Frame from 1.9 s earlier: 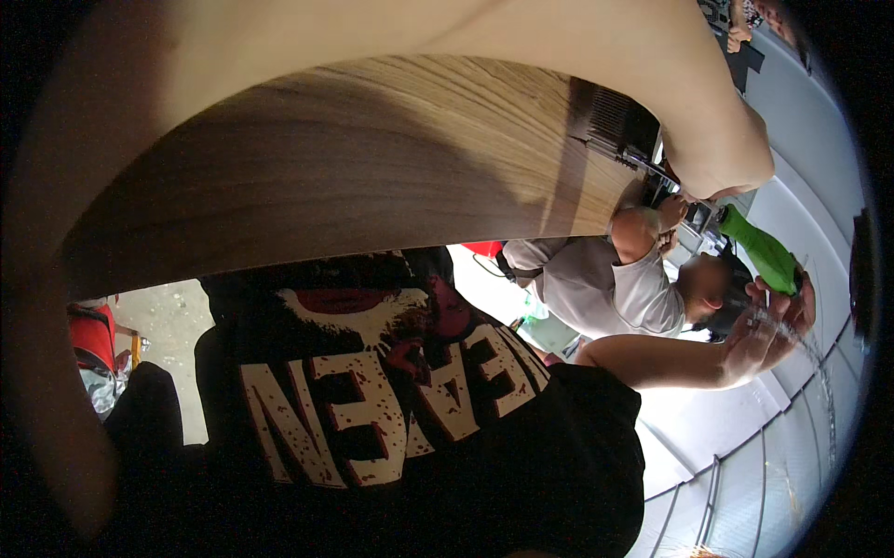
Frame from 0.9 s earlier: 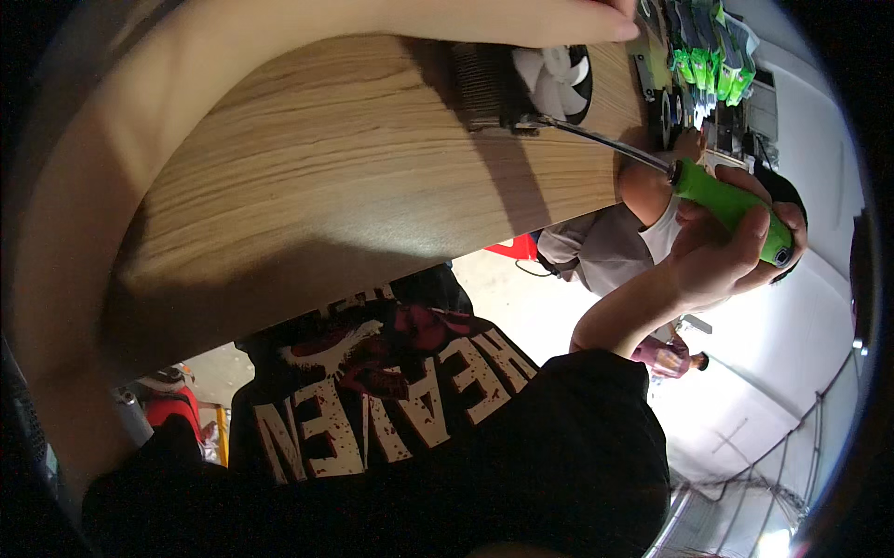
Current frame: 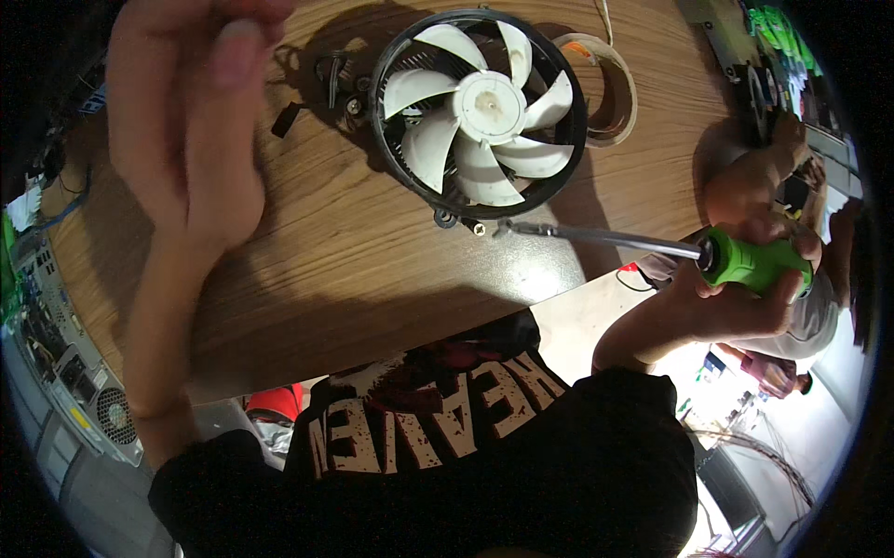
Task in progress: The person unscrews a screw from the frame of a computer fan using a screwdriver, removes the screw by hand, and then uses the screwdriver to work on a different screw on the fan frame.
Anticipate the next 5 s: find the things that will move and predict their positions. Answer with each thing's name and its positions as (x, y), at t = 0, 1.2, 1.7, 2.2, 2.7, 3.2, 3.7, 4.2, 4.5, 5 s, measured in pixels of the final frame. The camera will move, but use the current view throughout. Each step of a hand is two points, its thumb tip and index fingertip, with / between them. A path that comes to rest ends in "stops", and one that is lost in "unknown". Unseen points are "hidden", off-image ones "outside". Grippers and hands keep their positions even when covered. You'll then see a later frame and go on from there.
green-handled screwdriver: (718, 257) (694, 212) (685, 183) (687, 181) (655, 224) (632, 230) (629, 249) (643, 250) (634, 249) (632, 252)
left hand: (230, 79)/(249, 38) (427, 236)/(361, 170) (415, 192)/(340, 128) (420, 195)/(370, 131) (427, 200)/(386, 138) (431, 200)/(391, 134) (429, 203)/(398, 137) (429, 204)/(399, 143) (428, 206)/(400, 144) (410, 206)/(396, 144)
right hand: (796, 297)/(800, 231) (771, 228)/(764, 178) (767, 212)/(756, 166) (762, 209)/(759, 165) (759, 292)/(792, 241) (763, 324)/(799, 264) (770, 351)/(805, 286) (770, 354)/(804, 283) (766, 357)/(801, 279) (766, 370)/(801, 284)

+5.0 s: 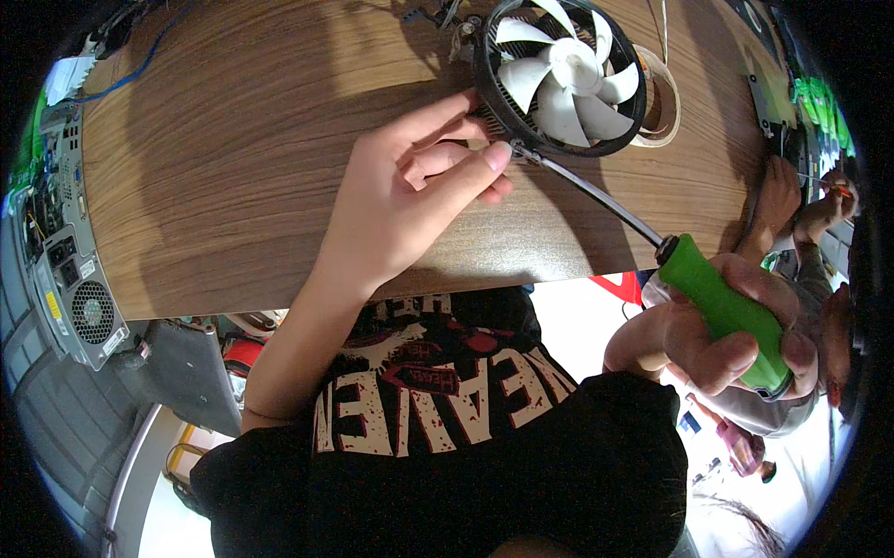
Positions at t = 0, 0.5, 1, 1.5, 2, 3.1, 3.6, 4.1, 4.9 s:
green-handled screwdriver: (680, 261) (672, 262) (680, 265) (694, 208) (666, 147) (687, 163) (655, 216) (665, 192) (739, 214)
left hand: (506, 159)/(496, 106) (501, 150)/(484, 106) (504, 147)/(485, 109) (501, 143)/(480, 99) (499, 130)/(490, 105) (481, 117)/(482, 93) (488, 128)/(483, 97) (509, 143)/(496, 105) (514, 132)/(495, 94)
right hand: (779, 384)/(813, 320) (771, 401)/(808, 332) (772, 402)/(808, 327) (805, 304)/(826, 222) unknown

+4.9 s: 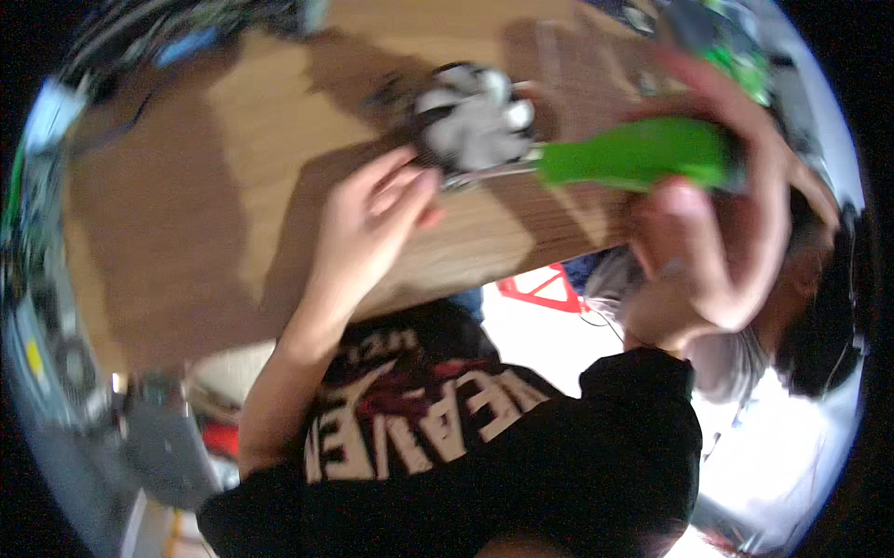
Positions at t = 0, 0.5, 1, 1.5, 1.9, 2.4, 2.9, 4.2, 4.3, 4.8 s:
green-handled screwdriver: (580, 162) (568, 207) (493, 204) (529, 243) (541, 196) (545, 185) (536, 186) (529, 220) (527, 226) (540, 231)
left hand: (426, 177)/(410, 152) (361, 235)/(352, 200) (365, 222)/(355, 210) (435, 224)/(414, 204) (476, 240)/(471, 189) (486, 225)/(477, 171) (478, 232)/(476, 181) (337, 179)/(351, 165) (337, 184)/(353, 171) (358, 219)/(371, 210)
right hand: (663, 177)/(675, 49) (569, 262)/(579, 143) (402, 295)/(544, 175) (467, 340)/(498, 112) (493, 239)/(544, 156) (496, 223)/(549, 80) (475, 231)/(538, 123) (551, 192)/(576, 165) (552, 203)/(573, 174) (574, 218)/(587, 188)

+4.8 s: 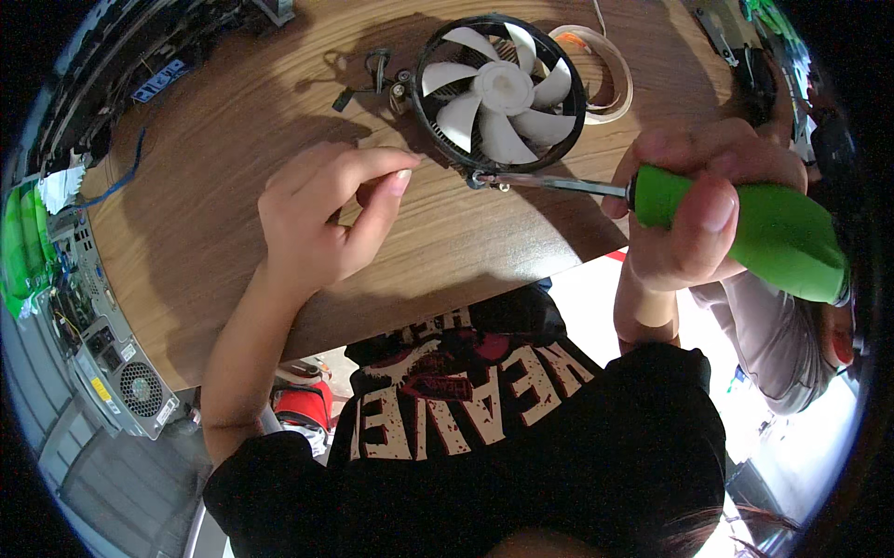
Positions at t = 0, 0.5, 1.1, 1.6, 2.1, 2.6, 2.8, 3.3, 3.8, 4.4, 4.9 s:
green-handled screwdriver: (657, 197) (663, 206) (666, 208) (650, 221) (666, 166) (668, 219) (675, 156) (701, 178) (662, 160) (638, 151) (750, 244)
left hand: (395, 170)/(410, 159) (390, 163)/(404, 154) (393, 159)/(403, 153) (394, 160)/(404, 154) (440, 184)/(445, 175) (464, 193)/(465, 177) (479, 182)/(478, 163) (501, 158)/(489, 154) (489, 179)/(473, 163) (535, 175)/(532, 132) (538, 163)/(555, 134)
right hand: (713, 187)/(718, 138) (704, 208)/(710, 151) (711, 196)/(702, 165) (687, 228)/(722, 176) (699, 116)/(695, 108) (703, 197)/(753, 174) (671, 76)/(727, 121) (733, 141)/(734, 166) (669, 89)/(738, 92) (492, 107)/(597, 111) (718, 271)/(794, 163)

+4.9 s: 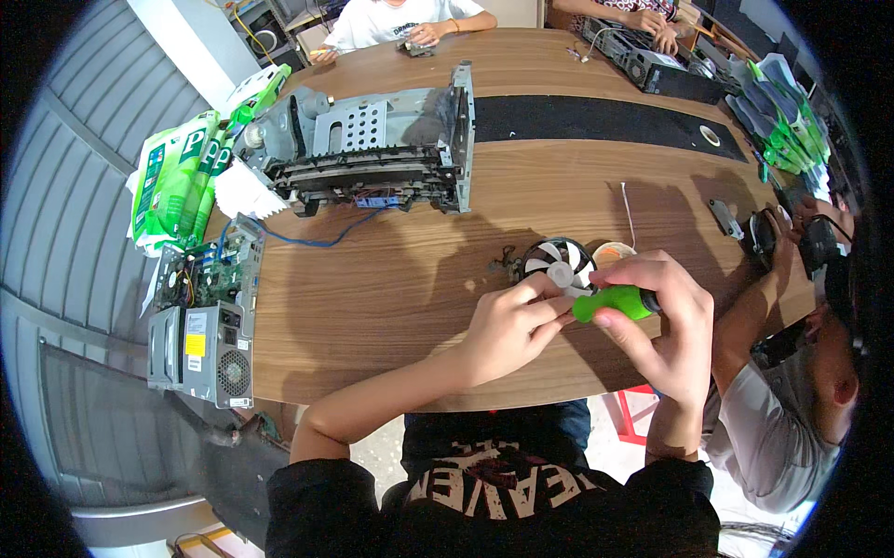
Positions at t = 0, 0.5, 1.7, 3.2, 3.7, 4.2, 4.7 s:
green-handled screwdriver: (598, 306) (576, 304) (553, 292) (575, 294) (586, 293) (609, 277) (553, 290)
left hand: (562, 321)/(570, 305) (565, 322)/(567, 310) (556, 319)/(553, 308) (564, 322)/(563, 306) (565, 314)/(566, 304) (555, 310)/(552, 301) (528, 309)/(532, 289)
right hand: (592, 319)/(607, 275) (609, 330)/(601, 267) (590, 319)/(566, 253) (617, 304)/(602, 290) (609, 284)/(613, 240) (583, 284)/(580, 217) (518, 318)/(572, 265)

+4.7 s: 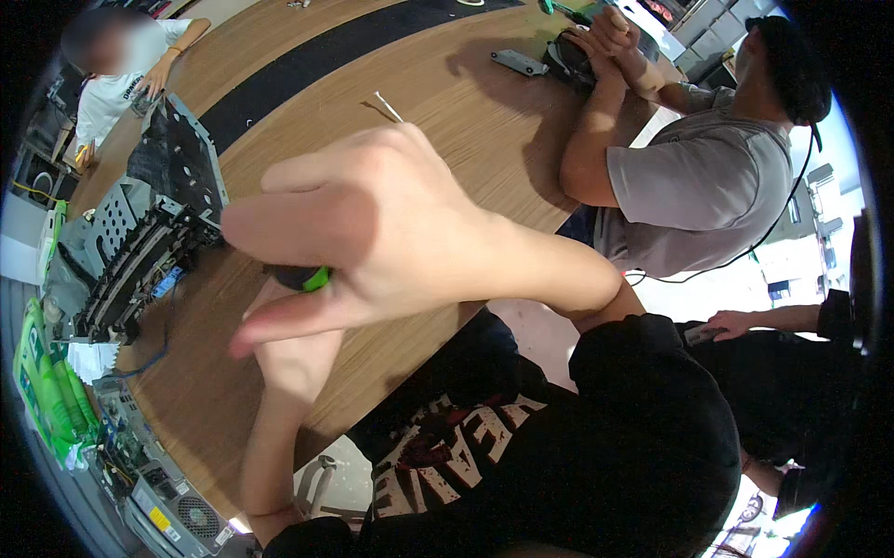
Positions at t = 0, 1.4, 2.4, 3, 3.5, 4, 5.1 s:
green-handled screwdriver: (304, 278) (306, 279) (329, 344) (376, 216) (425, 141) (422, 129) hidden
left hand: (338, 287)/(326, 267) (351, 275)/(350, 256) (383, 293)/(382, 261) (367, 256)/(364, 237) (382, 238)/(383, 213) (356, 254)/(356, 236) (339, 280)/(339, 260)
right hand: (291, 334)/(307, 236) (356, 273)/(286, 211) (403, 432)/(375, 423) (414, 136)/(326, 176) (411, 43)/outside (414, 16)/outside unknown

